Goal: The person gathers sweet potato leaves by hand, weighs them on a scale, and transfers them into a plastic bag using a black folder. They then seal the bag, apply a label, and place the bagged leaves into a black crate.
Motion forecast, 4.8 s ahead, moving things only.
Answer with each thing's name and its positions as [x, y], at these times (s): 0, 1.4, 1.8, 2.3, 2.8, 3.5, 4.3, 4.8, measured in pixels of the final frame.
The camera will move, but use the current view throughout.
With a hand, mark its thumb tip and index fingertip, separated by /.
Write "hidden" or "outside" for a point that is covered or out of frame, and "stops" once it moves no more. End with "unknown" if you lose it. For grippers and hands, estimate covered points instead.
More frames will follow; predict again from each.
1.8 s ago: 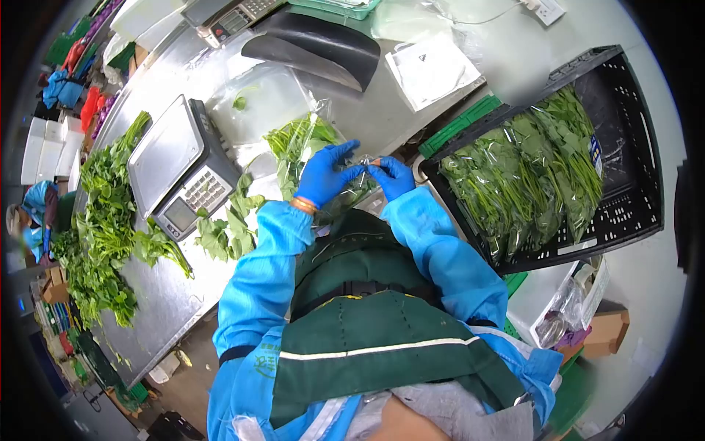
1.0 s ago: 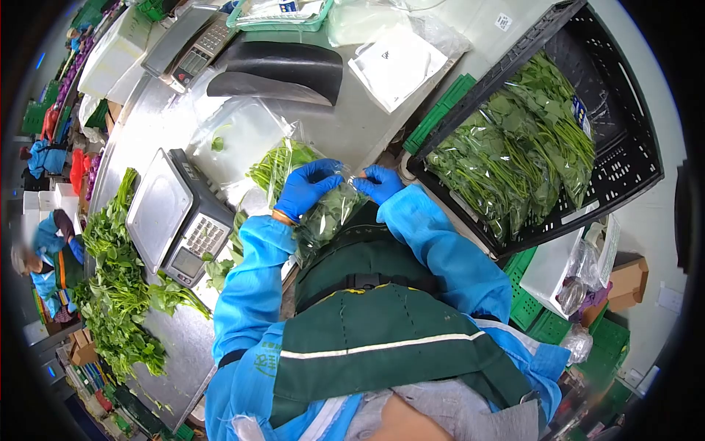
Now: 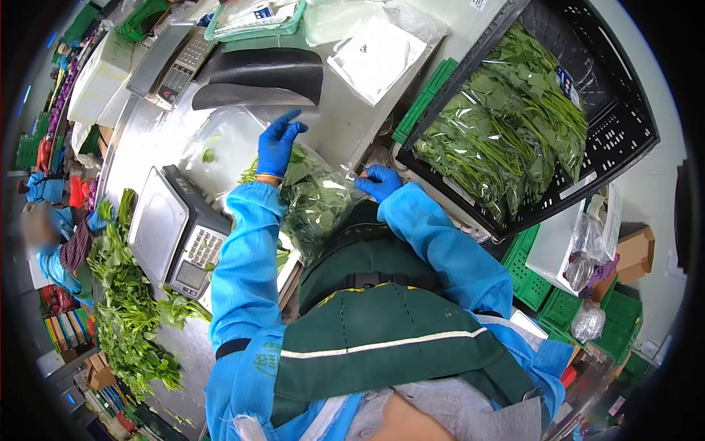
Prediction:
clear bag of sweet potato leaves: [308, 196] [305, 200] [298, 195] [278, 193] [346, 154] [586, 76] hidden hidden
left hand: [300, 126]/[299, 112] [325, 168]/[293, 134] [287, 193]/[270, 174] [263, 244]/[252, 223] [275, 168]/[309, 156] [475, 170]/[482, 171] [343, 272]/[336, 266] [233, 331]/[223, 332]
right hand: [355, 182]/[359, 181] [348, 182]/[352, 186] [337, 179]/[332, 170] [328, 188]/[326, 173] [421, 100]/[422, 71] [588, 117]/[601, 105] [376, 206]/[373, 203] [294, 254]/[290, 251]

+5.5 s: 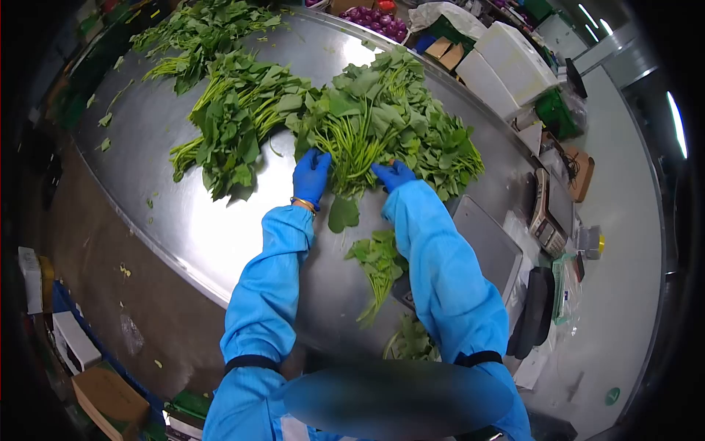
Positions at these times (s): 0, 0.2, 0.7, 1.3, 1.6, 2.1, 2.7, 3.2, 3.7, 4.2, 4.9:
bunch of sweet potato leaves: [350, 138] [352, 131] [360, 125] [382, 123] [378, 124] [470, 113] [502, 176] [493, 195] [505, 214] [511, 221] [551, 283]
bunch of sweet potato leaves: hidden hidden hidden hidden hidden [398, 132] [398, 132] [398, 132] [398, 132] [393, 126] [552, 212]
left hand: [325, 155]/[318, 148] [340, 130]/[333, 124] [344, 124]/[350, 125] [375, 148]/[377, 146] [381, 144]/[382, 142] [355, 166]/[356, 144] [424, 195]/[429, 174] [444, 257]/[447, 244] [379, 160]/[372, 124] [356, 147]/[352, 112] [508, 235]/[507, 211]
right hand: [371, 165]/[392, 162] [358, 149]/[389, 143] [373, 145]/[391, 137] [397, 141]/[407, 135] [385, 144]/[392, 130] [466, 136]/[459, 135] [508, 215]/[493, 199] [500, 235]/[478, 216] [511, 251]/[492, 232] [513, 258]/[498, 238] [538, 315]/[531, 294]

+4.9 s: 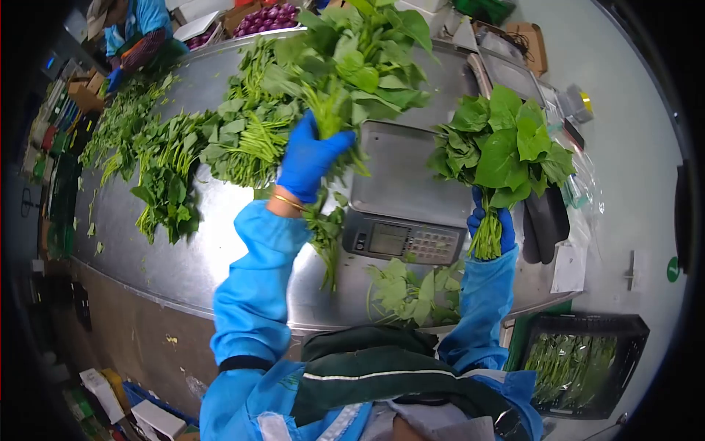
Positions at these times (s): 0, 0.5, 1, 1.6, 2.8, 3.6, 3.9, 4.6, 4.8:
bunch of sweet potato leaves: [501, 160] [550, 219] [347, 206] [316, 233] [397, 143] [363, 158] [313, 236] [321, 242] [324, 240]
bunch of sweet potato leaves: [347, 77] [445, 149] [436, 158] stops
left hand: [351, 136]/[343, 112] [439, 188]/[397, 156] [367, 251]/[358, 233] [324, 270]/[316, 251] [397, 180]/[395, 167] [365, 207]/[359, 191] [315, 284]/[313, 273] [323, 286]/[318, 267] [331, 281]/[330, 264]
right hand: [504, 206]/[485, 185] [544, 252]/[539, 244] [359, 268]/[389, 217] [333, 279]/[343, 229] [435, 177]/[454, 155] [384, 205]/[391, 190] [339, 255]/[336, 249] [340, 273]/[339, 262] [337, 268]/[339, 252]

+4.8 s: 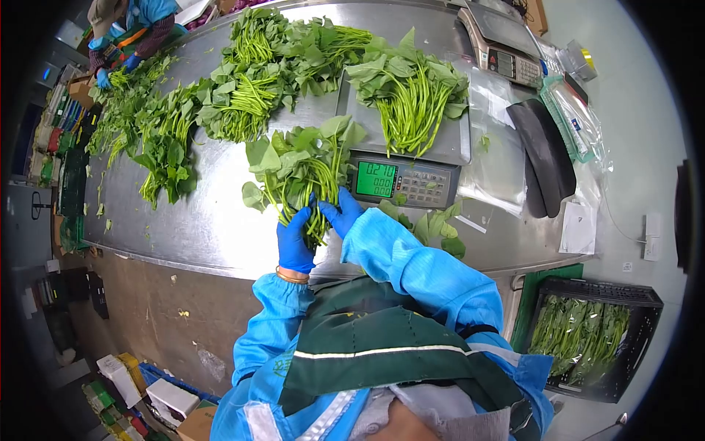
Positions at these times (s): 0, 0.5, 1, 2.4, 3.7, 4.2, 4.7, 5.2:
bunch of sweet potato leaves: [303, 174] [338, 93] [386, 81] hidden hidden hidden hidden hidden
small bunch of sweet potato leaves: hidden [222, 192] [292, 128] [254, 210] stops
left hand: [308, 213]/[307, 197] [246, 200]/[239, 187] [335, 137]/[320, 124] [307, 205]/[305, 194] [398, 96]/[398, 93] [391, 97]/[398, 93] [370, 117]/[384, 116] [370, 124]/[375, 122]
right hand: [319, 204]/[322, 189] [357, 139]/[367, 110] [385, 118]/[392, 108] [398, 153]/[399, 146] [393, 134]/[389, 127] [410, 156]/[416, 140] [402, 122]/[400, 120] [392, 135]/[396, 128]

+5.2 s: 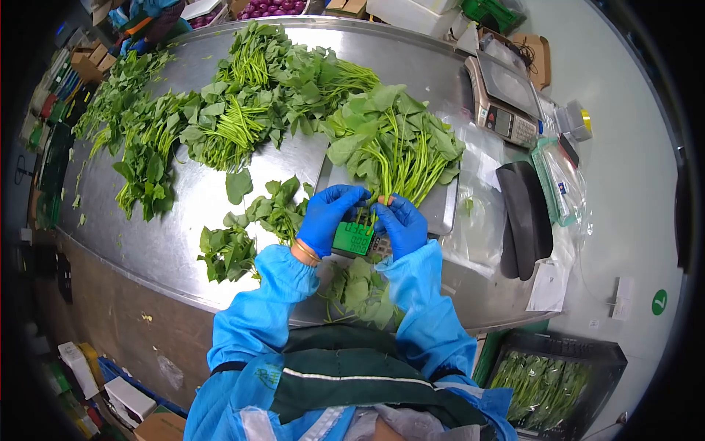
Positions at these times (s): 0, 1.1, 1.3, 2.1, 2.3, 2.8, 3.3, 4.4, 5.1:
single sweet potato sprig: hidden [356, 172] [356, 173] [374, 202] [372, 201] [345, 201] [314, 191] [337, 211] [332, 217]
left hand: [358, 195]/[363, 190] [348, 188]/[355, 169] [345, 192]/[351, 173] [340, 216]/[346, 209] [346, 227]/[352, 219] [354, 236]/[355, 231] [320, 202]/[325, 198] [335, 229]/[341, 223] [322, 249]/[331, 242]
right hand: [379, 209]/[383, 200] [370, 212]/[369, 205] [369, 213]/[369, 205] [344, 240]/[352, 231] [343, 249]/[350, 238] [366, 218]/[362, 216] [361, 241]/[359, 237] [345, 254]/[345, 243] [344, 263]/[350, 249]

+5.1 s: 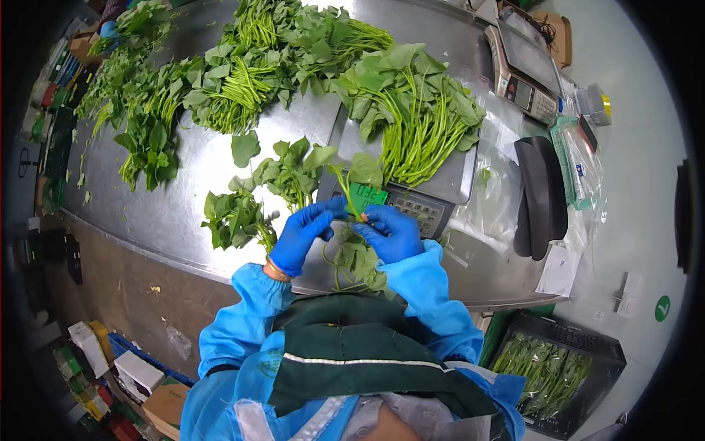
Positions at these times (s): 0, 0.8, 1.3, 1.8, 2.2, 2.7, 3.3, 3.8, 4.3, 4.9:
black folder sheet: [541, 196] [541, 196] [541, 196] [551, 199] [547, 208] [512, 258] stops
bunch of sweet potato leaves: [412, 112] [412, 112] [412, 112] [412, 112] [412, 112] [413, 113] [490, 154] [547, 227] [525, 220] [519, 222]
single sweet potato sprig: [344, 180] [334, 223] [301, 188] hidden hidden hidden hidden hidden hidden hidden
left hand: [332, 214]/[341, 206] [331, 252]/[332, 251] [303, 202]/[308, 197] [292, 217]/[288, 201] [353, 181]/[351, 168] [411, 128]/[397, 115] [482, 172]/[479, 171] [537, 246]/[526, 234] [524, 233]/[522, 220] [509, 224]/[509, 216]
right hand: [355, 229]/[362, 215] [338, 250]/[341, 240] [354, 267]/[356, 254] [513, 218]/[534, 210] [531, 240]/[541, 232] [429, 152]/[425, 138] [469, 198]/[477, 173] [524, 239]/[536, 252] [522, 238]/[522, 241] [515, 250]/[513, 251]

